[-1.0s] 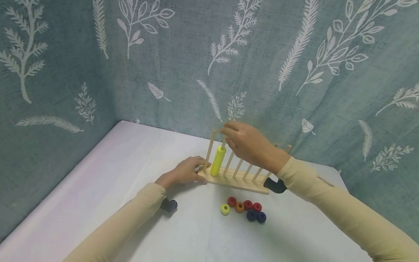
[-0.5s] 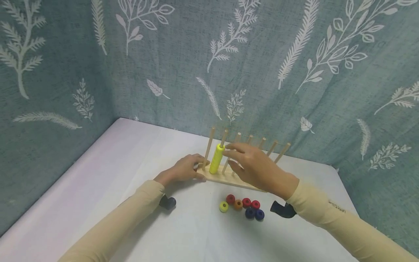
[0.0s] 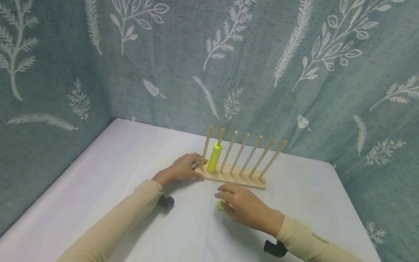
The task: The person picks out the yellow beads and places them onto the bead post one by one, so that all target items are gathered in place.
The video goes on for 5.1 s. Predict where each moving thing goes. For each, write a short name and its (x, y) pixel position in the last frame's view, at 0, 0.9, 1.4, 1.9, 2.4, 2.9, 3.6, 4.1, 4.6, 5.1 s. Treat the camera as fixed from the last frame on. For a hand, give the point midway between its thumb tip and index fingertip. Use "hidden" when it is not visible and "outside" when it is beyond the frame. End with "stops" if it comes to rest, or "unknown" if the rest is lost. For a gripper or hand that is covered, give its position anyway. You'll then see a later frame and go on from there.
yellow bead: (221, 205) hidden hidden hidden (227, 207) (236, 175) (230, 151) (225, 135) (223, 130) (222, 131)
right hand: (214, 199) (215, 211) (216, 217) (215, 217) (219, 206) (228, 181) (221, 153) (216, 137) (214, 131) (214, 132)

